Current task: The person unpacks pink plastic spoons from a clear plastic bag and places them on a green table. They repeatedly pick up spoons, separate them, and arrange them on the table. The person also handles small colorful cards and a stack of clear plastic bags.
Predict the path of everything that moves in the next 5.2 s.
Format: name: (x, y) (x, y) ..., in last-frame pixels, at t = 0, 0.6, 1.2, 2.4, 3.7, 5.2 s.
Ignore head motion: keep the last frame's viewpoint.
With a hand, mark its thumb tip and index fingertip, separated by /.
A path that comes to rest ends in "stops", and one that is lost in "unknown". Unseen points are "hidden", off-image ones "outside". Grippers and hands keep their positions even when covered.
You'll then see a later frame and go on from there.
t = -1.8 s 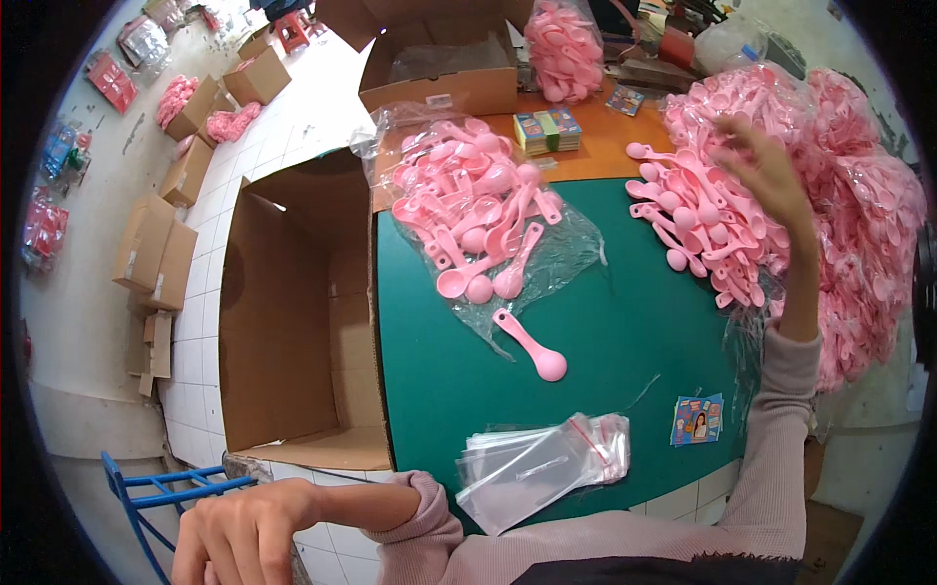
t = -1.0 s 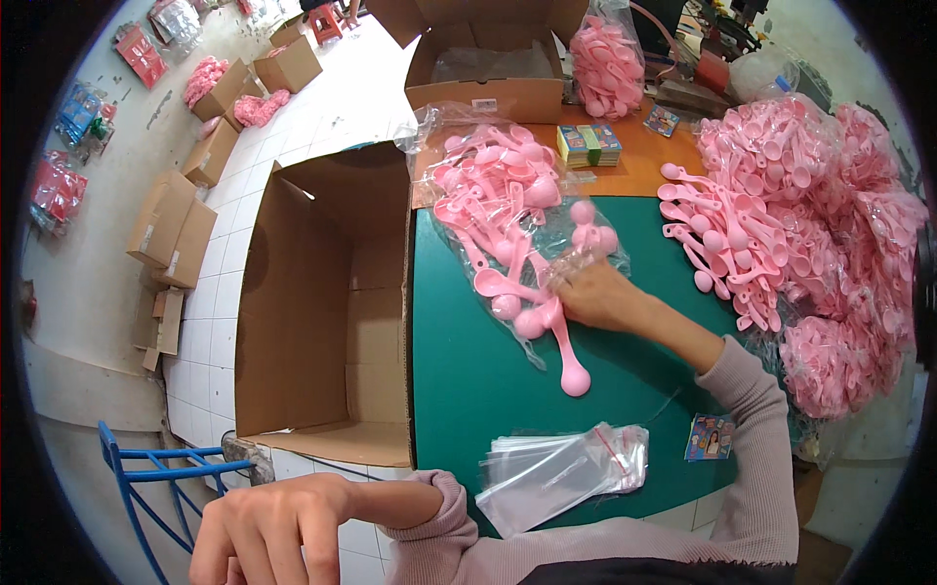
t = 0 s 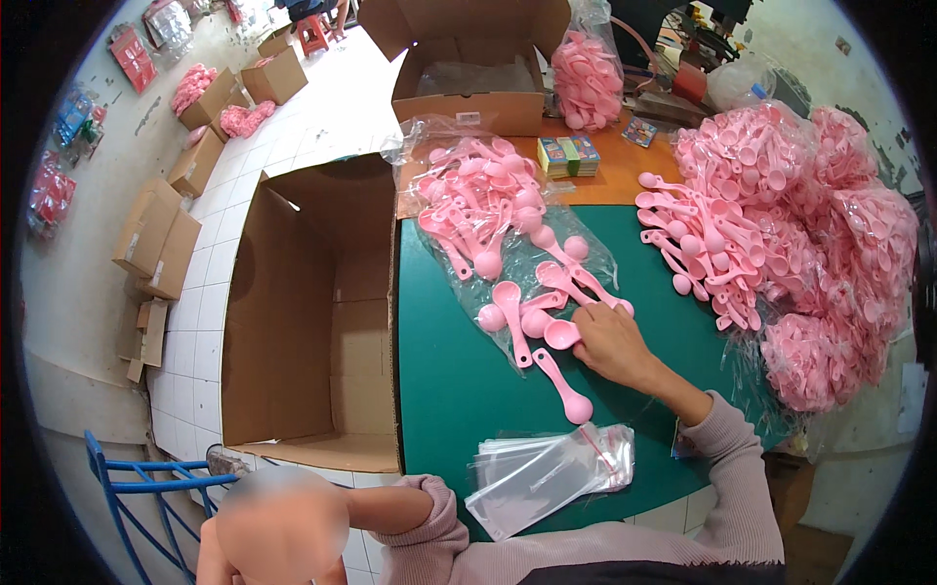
bunch of pink spoons: (574, 331) (579, 308) (742, 198) hidden hidden hidden
bunch of pink spoons: hidden hidden hidden (602, 332) (652, 227) hidden
right hand: (577, 339)/(580, 322) (594, 330)/(599, 324) (734, 215)/(726, 205) (596, 348)/(593, 319) (695, 232)/(689, 208) (573, 350)/(560, 324)

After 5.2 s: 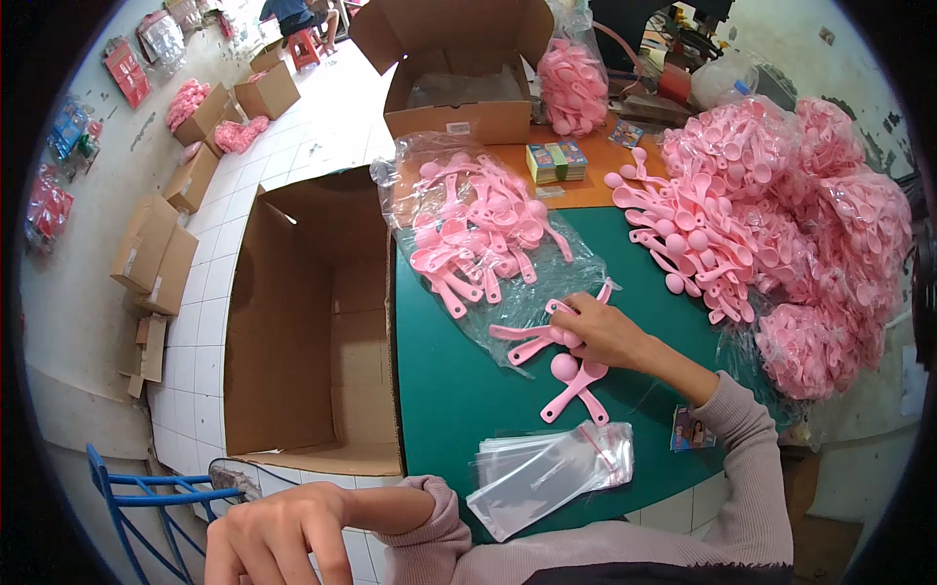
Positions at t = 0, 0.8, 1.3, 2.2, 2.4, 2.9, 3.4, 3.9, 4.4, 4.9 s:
pair of pink spoons: (577, 385) (577, 385) (577, 385) (577, 385) (580, 381) (559, 291) hidden hidden hidden hidden
bunch of pink spoons: (553, 331) (648, 293) (705, 246) hidden hidden hidden hidden hidden hidden hidden
bunch of pink spoons: hidden hidden hidden hidden hidden hidden (526, 232) (589, 307) hidden hidden
right hand: (568, 350)/(555, 325) (666, 296)/(625, 267) (729, 239)/(690, 213) (590, 399)/(562, 375) (590, 388)/(562, 370) (572, 303)/(570, 287) (528, 251)/(522, 217) (590, 317)/(570, 285) (705, 205)/(708, 193) (510, 249)/(497, 230)

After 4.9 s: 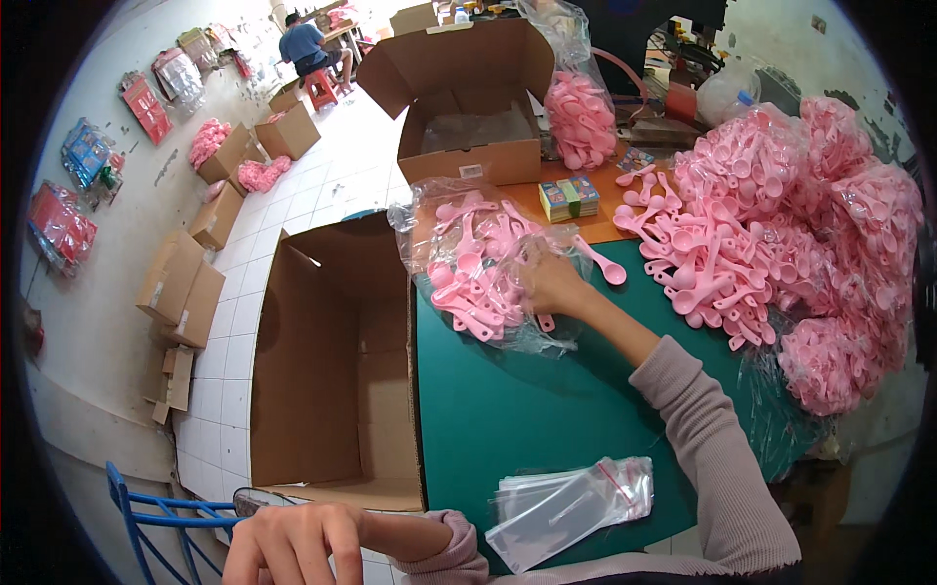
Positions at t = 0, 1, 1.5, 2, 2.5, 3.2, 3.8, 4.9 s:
bunch of pink spoons: (530, 271) (631, 326) (628, 350) (710, 243) hidden hidden hidden hidden
bunch of pink spoons: hidden hidden hidden hidden hidden (549, 331) (607, 348) hidden
right hand: (526, 288)/(512, 270) (643, 325)/(617, 314) (645, 350)/(619, 339) (720, 255)/(739, 230) (652, 335)/(661, 307) (565, 355)/(572, 320) (631, 370)/(615, 344) (524, 349)/(502, 321)

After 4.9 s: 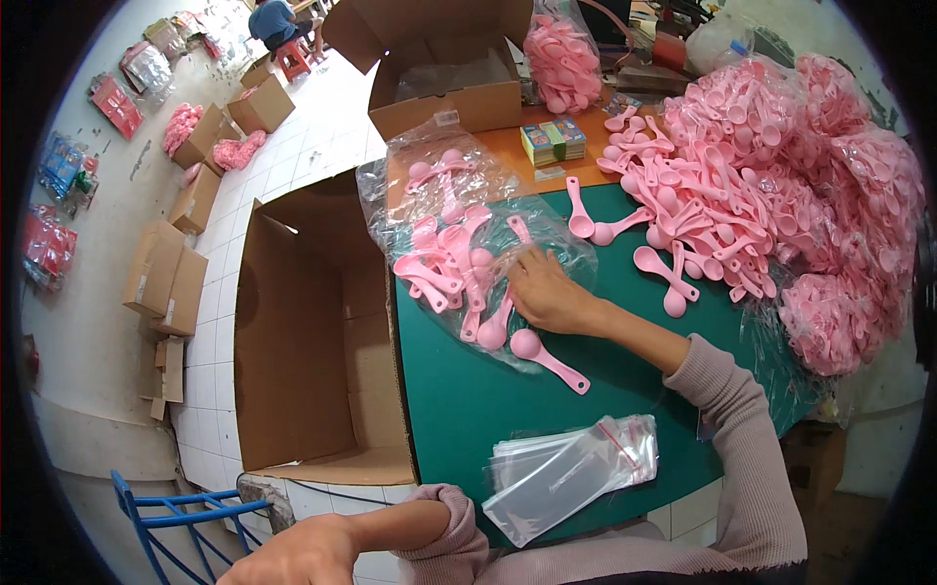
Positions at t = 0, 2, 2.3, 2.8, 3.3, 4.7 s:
bunch of pink spoons: (505, 292) (626, 310) (704, 169) hidden hidden hidden
bunch of pink spoons: hidden hidden (444, 277) (437, 269) (538, 299) (744, 282)
right hand: (513, 302)/(488, 272) (629, 322)/(615, 310) (729, 166)/(723, 141) (473, 291)/(434, 252) (534, 311)/(513, 295) (664, 269)/(647, 254)

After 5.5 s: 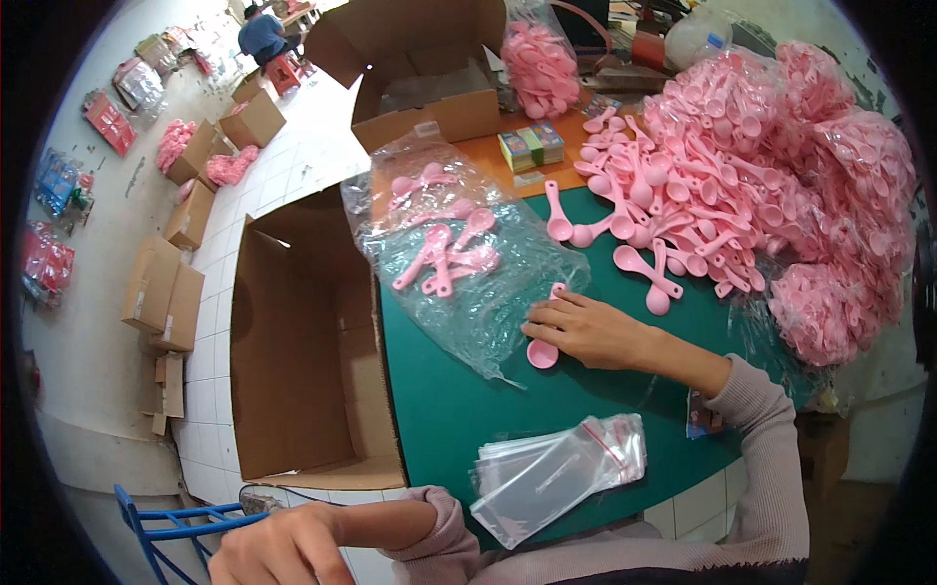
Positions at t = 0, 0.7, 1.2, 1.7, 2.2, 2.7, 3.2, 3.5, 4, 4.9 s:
bunch of pink spoons: (457, 259) (475, 290) (567, 321) (644, 313) (727, 167) hidden hidden hidden hidden hidden
pink plastic spoon: hidden hidden (530, 336) (521, 413) (521, 413) (521, 413) (521, 413) (521, 413) (521, 413) (548, 52)
bunch of pink spoons: hidden hidden (432, 201) (432, 201) (432, 201) (432, 201) (406, 219) (429, 257) (656, 214) hidden
left hand: outside outside outside outside outside outside outside (224, 404)/(256, 392) (396, 282)/(356, 244) (391, 287)/(380, 261)
right hand: (560, 340)/(538, 329) (499, 302)/(493, 291) (590, 343)/(584, 321) (626, 301)/(594, 302) (724, 144)/(709, 141) (500, 310)/(478, 264) (425, 239)/(424, 209) (433, 268)/(437, 248) (668, 247)/(645, 217) (590, 48)/(583, 47)

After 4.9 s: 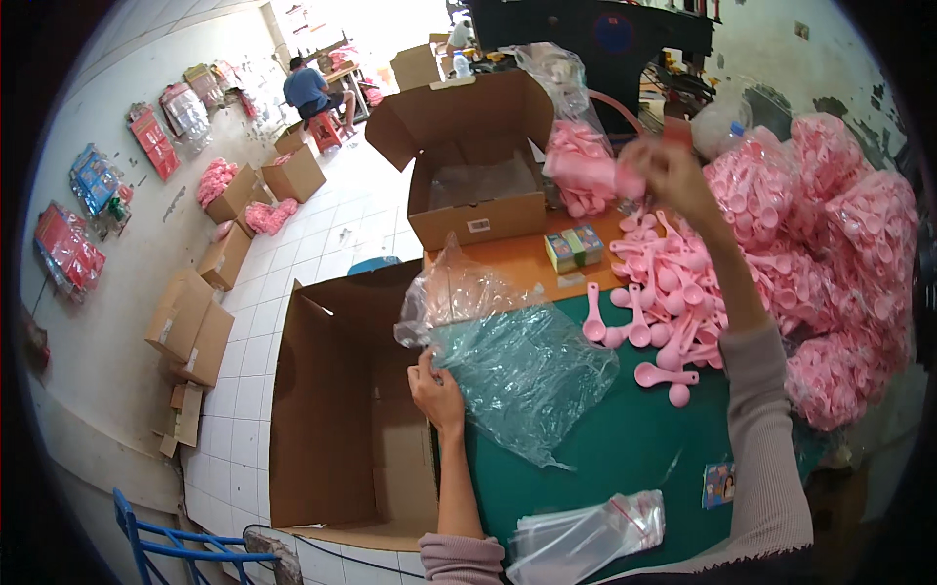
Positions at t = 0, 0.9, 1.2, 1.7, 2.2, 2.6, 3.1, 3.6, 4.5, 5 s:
large clear plastic bag: (505, 355) (576, 355) (730, 257) (897, 192) (900, 197) hidden hidden hidden hidden hidden
small pile of colorful cards: (719, 484) (719, 484) (719, 484) (719, 484) (719, 484) (719, 484) (725, 484) (720, 503) stops
thick banded bundle of cards: (574, 247) (574, 247) (574, 247) (574, 247) (574, 247) (574, 247) (574, 247) (574, 247) (540, 380) (571, 463)
left hand: (441, 371)/(433, 347) (548, 396)/(560, 383) (536, 467)/(526, 405) (458, 518)/(453, 478) (477, 516)/(482, 490) (521, 543)/(522, 508) (577, 569)/(622, 518) (565, 545)/(570, 494) (548, 449)/(506, 396) (570, 473)/(558, 428)
right hand: (635, 165)/(629, 162) (585, 409)/(546, 429) (720, 316)/(718, 304) (864, 141)/(865, 121) (862, 168)/(857, 155) (722, 488)/(712, 467) (724, 510)/(727, 459) (704, 425)/(686, 384) (543, 415)/(563, 353) (585, 478)/(589, 433)

